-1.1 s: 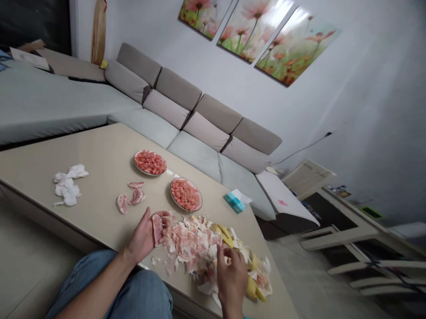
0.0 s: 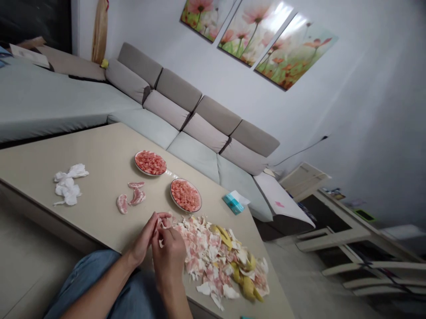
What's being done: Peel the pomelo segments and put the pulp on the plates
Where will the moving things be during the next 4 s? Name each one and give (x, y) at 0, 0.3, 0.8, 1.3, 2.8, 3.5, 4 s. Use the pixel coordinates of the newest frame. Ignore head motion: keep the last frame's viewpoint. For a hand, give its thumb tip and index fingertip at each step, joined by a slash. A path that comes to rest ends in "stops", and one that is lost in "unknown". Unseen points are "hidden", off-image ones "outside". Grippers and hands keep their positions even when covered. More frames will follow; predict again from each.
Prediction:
pink pomelo segment: (162, 225) (159, 232) (158, 236) (160, 235) (182, 221) (181, 218) (183, 216)
left hand: (158, 213)/(170, 216) (163, 217)/(170, 216) (165, 220)/(169, 221) (169, 223)/(168, 216) (188, 216)/(187, 215) (185, 211)/(188, 213) (187, 211)/(186, 212)
right hand: (160, 231)/(156, 234) (167, 231)/(164, 234) (208, 236)/(205, 246) (217, 240)/(211, 236) (186, 219)/(188, 226) (192, 222)/(196, 229) (188, 218)/(184, 215)

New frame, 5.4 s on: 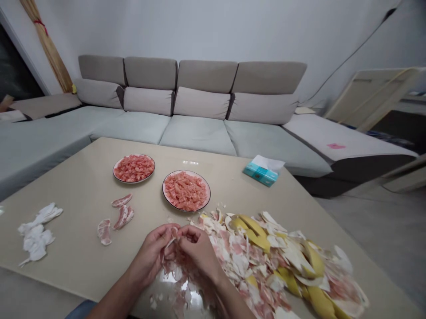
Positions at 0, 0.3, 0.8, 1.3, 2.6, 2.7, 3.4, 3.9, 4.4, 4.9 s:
pink pomelo segment: (171, 240) (172, 241) (173, 238) (173, 238) (165, 233) (165, 234) (161, 233) (164, 238) stops
left hand: (174, 228)/(180, 230) (173, 230)/(179, 226) (175, 231)/(181, 242) (174, 235)/(172, 231) (173, 240)/(169, 232) (174, 243)/(171, 236) (170, 242)/(166, 236) (173, 249)/(170, 241) (172, 250)/(166, 247) (172, 251)/(166, 248)
right hand: (173, 237)/(176, 239) (176, 234)/(177, 236) (191, 233)/(189, 237) (187, 240)/(189, 249) (178, 243)/(171, 247) (178, 246)/(171, 252) (176, 246)/(171, 250) (175, 250)/(168, 254) (173, 251)/(169, 256) (176, 254)/(170, 257)

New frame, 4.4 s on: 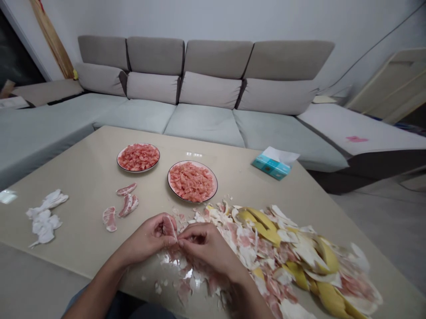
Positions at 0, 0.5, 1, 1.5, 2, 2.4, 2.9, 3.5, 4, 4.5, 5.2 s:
pink pomelo segment: (170, 228) (170, 229) (170, 232) (160, 231) (172, 235) (175, 230) (166, 234) (170, 230) (170, 229) (171, 229) (168, 231)
left hand: (179, 240)/(172, 237) (179, 241)/(172, 238) (177, 242)/(176, 238) (175, 241)/(168, 233) (184, 255)/(182, 231) (181, 229)/(185, 232) (174, 220)/(178, 216) (179, 232)/(179, 225) (178, 230)/(177, 225) (182, 234)/(180, 224) (182, 228)/(178, 232)
right hand: (180, 241)/(175, 246) (182, 244)/(175, 247) (181, 247)/(178, 248) (187, 226)/(188, 231) (185, 225)/(185, 232) (185, 225)/(186, 232) (186, 229)/(200, 245) (181, 226)/(182, 227) (186, 222)/(185, 223) (184, 223)/(183, 226) (179, 225)/(178, 228)

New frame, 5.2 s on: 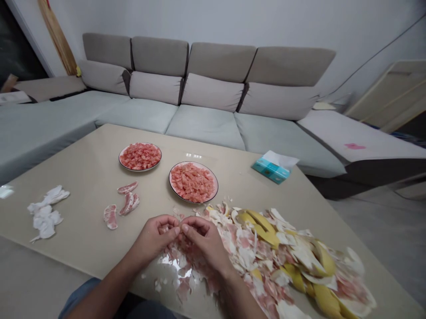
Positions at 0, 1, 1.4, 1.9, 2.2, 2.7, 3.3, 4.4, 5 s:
pink pomelo segment: (170, 230) (165, 236) (165, 235) (168, 227) (172, 224) (181, 218) (176, 217) stops
left hand: (184, 227)/(180, 232) (176, 217)/(178, 228) (176, 219)/(181, 224) (184, 206)/(186, 207) (202, 186)/(200, 182) (195, 213)/(200, 217) (187, 214)/(192, 218) stops
right hand: (181, 224)/(180, 228) (186, 222)/(180, 221) (189, 222)/(184, 221) (196, 220)/(190, 219) (205, 211)/(201, 207) (202, 213)/(198, 211) (199, 218)/(194, 214) (201, 213)/(202, 223) (195, 218)/(195, 227)

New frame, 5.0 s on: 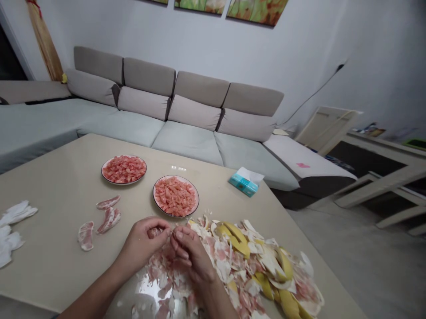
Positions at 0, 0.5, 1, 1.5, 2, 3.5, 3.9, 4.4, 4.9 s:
pink pomelo segment: (156, 233) (156, 237) (156, 240) (155, 244) (162, 230) (170, 230) (171, 236) (172, 236) (169, 234)
left hand: (169, 230)/(172, 233) (172, 245)/(177, 247) (168, 250)/(174, 254) (162, 225)/(162, 230) (166, 233)/(165, 208) (174, 230)/(171, 220) (176, 235)/(173, 226) (172, 230)/(174, 227) (176, 239)/(175, 221)
right hand: (176, 232)/(176, 240) (191, 215)/(195, 224) (178, 178)/(179, 175) (174, 200)/(173, 194) unknown

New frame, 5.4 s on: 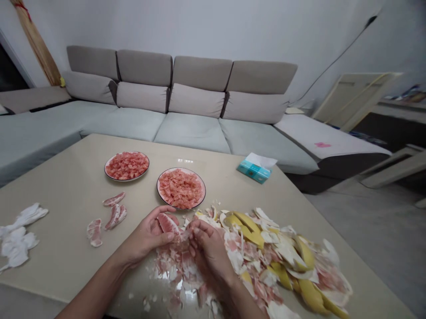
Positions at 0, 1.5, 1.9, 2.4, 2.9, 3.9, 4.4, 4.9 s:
pink pomelo segment: (169, 225) (163, 221) (165, 222) (170, 226) (173, 237) (165, 227) (170, 229) (166, 232)
left hand: (177, 233)/(176, 211) (167, 228)/(167, 202) (168, 227)/(167, 202) (173, 234)/(174, 208) (175, 246)/(180, 216) (172, 238)/(170, 218) (173, 241)/(176, 219) (176, 234)/(176, 223)
right hand: (191, 226)/(190, 233) (187, 232)/(190, 247) (181, 238)/(198, 259) (183, 240)/(182, 237) (194, 234)/(192, 241) (190, 236)/(184, 240) (182, 241)/(180, 241) (204, 227)/(201, 231)

